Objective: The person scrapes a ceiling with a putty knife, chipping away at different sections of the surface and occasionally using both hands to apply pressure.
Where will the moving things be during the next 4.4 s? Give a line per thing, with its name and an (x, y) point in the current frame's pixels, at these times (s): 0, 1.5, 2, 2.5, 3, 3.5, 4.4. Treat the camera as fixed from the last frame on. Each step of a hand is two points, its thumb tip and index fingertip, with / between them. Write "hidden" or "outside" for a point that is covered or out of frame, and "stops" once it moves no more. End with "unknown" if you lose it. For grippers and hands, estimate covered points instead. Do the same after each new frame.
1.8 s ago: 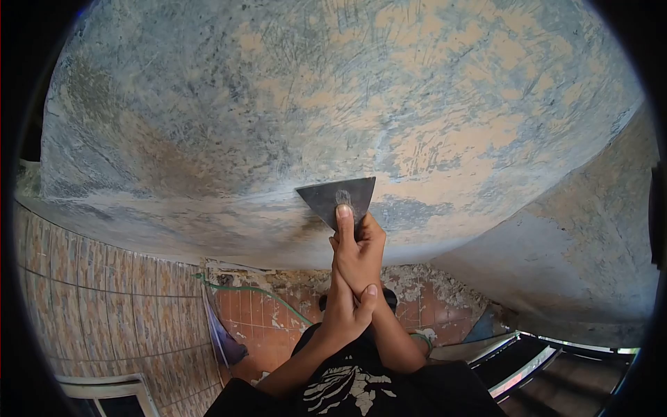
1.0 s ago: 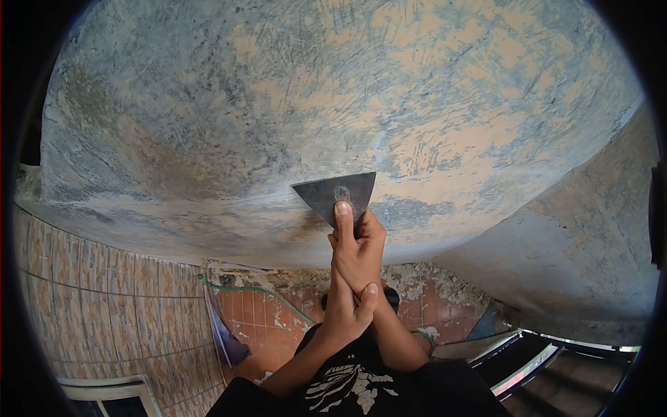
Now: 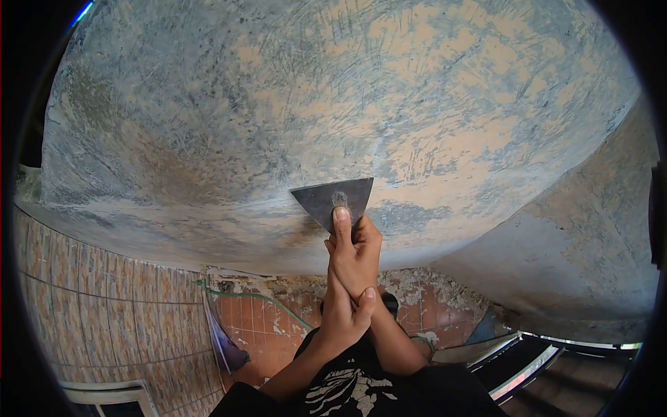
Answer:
metal putty knife with wooden handle: (339, 207) (341, 214) (348, 213) (354, 207) (355, 213) (362, 203) (363, 206)
left hand: (370, 290)/(339, 250) (370, 297)/(336, 259) (375, 285)/(348, 248) (380, 284)/(352, 249) (378, 289)/(351, 253) (385, 285)/(355, 247) (385, 286)/(357, 248)
right hand: (341, 210)/(332, 226) (345, 215)/(335, 235) (352, 212)/(341, 225) (358, 206)/(347, 221) (362, 211)/(353, 234) (370, 199)/(360, 228) (368, 206)/(360, 230)

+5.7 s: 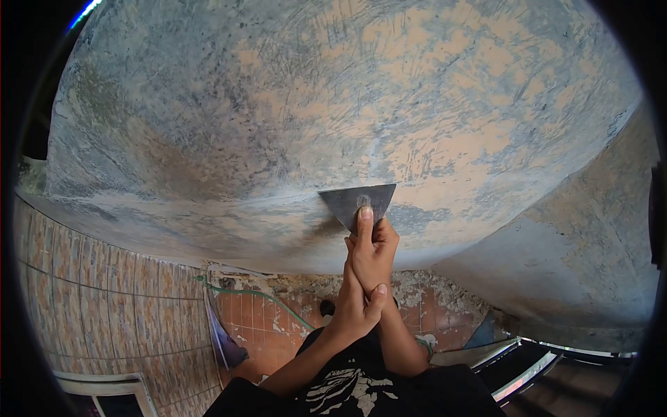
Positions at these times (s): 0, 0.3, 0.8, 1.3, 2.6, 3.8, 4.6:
metal putty knife with wooden handle: (362, 210) (360, 215) (367, 203) (360, 211) (360, 210) (367, 201) (443, 274)
left hand: (382, 284)/(352, 244) (387, 286)/(355, 244) (385, 287)/(358, 247) (382, 285)/(357, 247) (389, 286)/(355, 242) (389, 281)/(358, 240) (339, 284)/(339, 267)
right hand: (367, 206)/(361, 233) (365, 211)/(357, 234) (371, 207)/(365, 233) (367, 210)/(357, 232) (365, 207)/(357, 230) (370, 203)/(366, 232) (451, 278)/(457, 277)

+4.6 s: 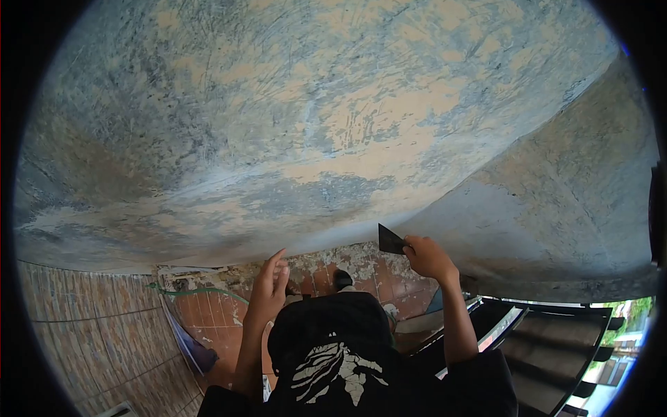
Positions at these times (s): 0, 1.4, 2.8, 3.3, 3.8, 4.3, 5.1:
metal putty knife with wooden handle: (395, 243) (305, 208) (300, 208) (299, 205) (299, 201) (338, 172) (325, 171)
left hand: (288, 267)/(286, 250) (281, 276)/(287, 266) (294, 224)/(296, 202) (294, 222)/(297, 202) (298, 224)/(298, 200) (267, 252)/(283, 248) (274, 263)/(284, 258)
right hand: (404, 246)/(409, 244) (308, 205)/(306, 227) (302, 206)/(301, 226) (302, 203)/(299, 222) (301, 199)/(298, 218) (345, 176)/(368, 184) (329, 169)/(355, 174)

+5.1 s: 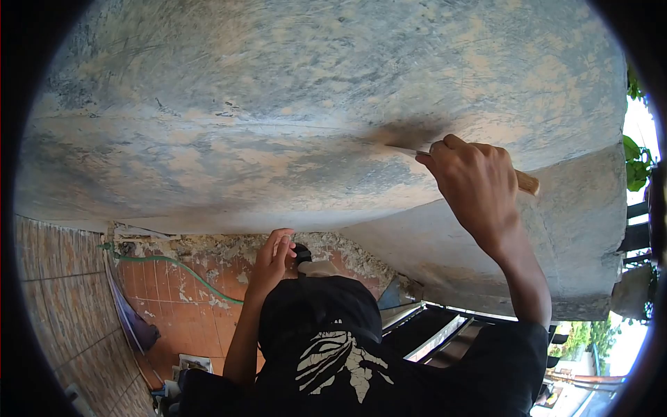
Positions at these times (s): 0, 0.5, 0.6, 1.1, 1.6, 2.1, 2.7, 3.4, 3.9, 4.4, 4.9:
metal putty knife with wooden handle: (427, 157) (433, 153) (433, 156) (435, 156) (437, 156) (459, 188) (433, 192) (456, 153) (463, 161) (479, 166) (486, 165)
left hand: (286, 237)/(293, 234) (284, 247)/(291, 241) (287, 248)/(292, 241) (290, 250)/(293, 242) (290, 251)/(294, 242) (413, 189)/(444, 210) (412, 178)/(431, 192) (314, 218)/(337, 239) (277, 235)/(298, 248) stops
right hand: (433, 157)/(457, 169) (445, 152)/(458, 161) (440, 160)/(456, 168) (440, 160)/(456, 168) (446, 160)/(462, 167) (438, 191)/(443, 188) (502, 242)/(479, 221) (547, 174)/(516, 191) (527, 184)/(516, 194) (525, 186)/(514, 197) (525, 185)/(509, 189)

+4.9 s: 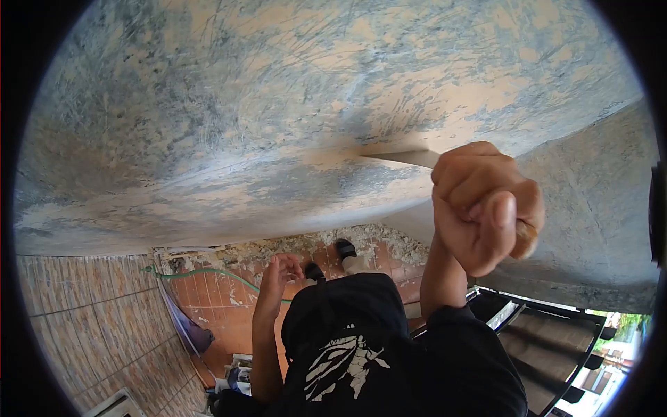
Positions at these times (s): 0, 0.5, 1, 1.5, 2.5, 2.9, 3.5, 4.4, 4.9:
metal putty knife with wooden handle: (429, 163) (418, 168) (385, 170) (356, 177) (348, 186) (353, 187) (339, 195) (353, 220) (317, 201)
right hand: (506, 190)/(487, 195) (475, 193)/(475, 206) (458, 181)/(446, 194) (420, 213)/(415, 210) (397, 217)/(403, 221) (404, 226)/(409, 229) (369, 201)/(379, 210) (377, 245)/(369, 245) (323, 193)/(321, 204)

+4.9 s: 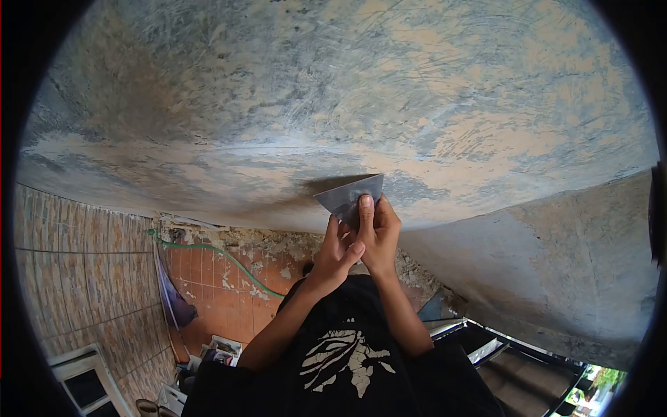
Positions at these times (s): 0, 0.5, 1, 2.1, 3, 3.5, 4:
metal putty knife with wooden handle: (355, 202) (346, 198) (341, 198) (339, 194) stops
left hand: (362, 242)/(348, 205) (363, 232)/(346, 195) (358, 227)/(341, 195) (354, 227)/(337, 196) (356, 221)/(338, 189) (360, 221)/(340, 189) (362, 222)/(341, 192)
right hand: (365, 195)/(359, 205) (355, 190)/(352, 197) (350, 192)/(344, 198) (347, 192)/(341, 194) stops

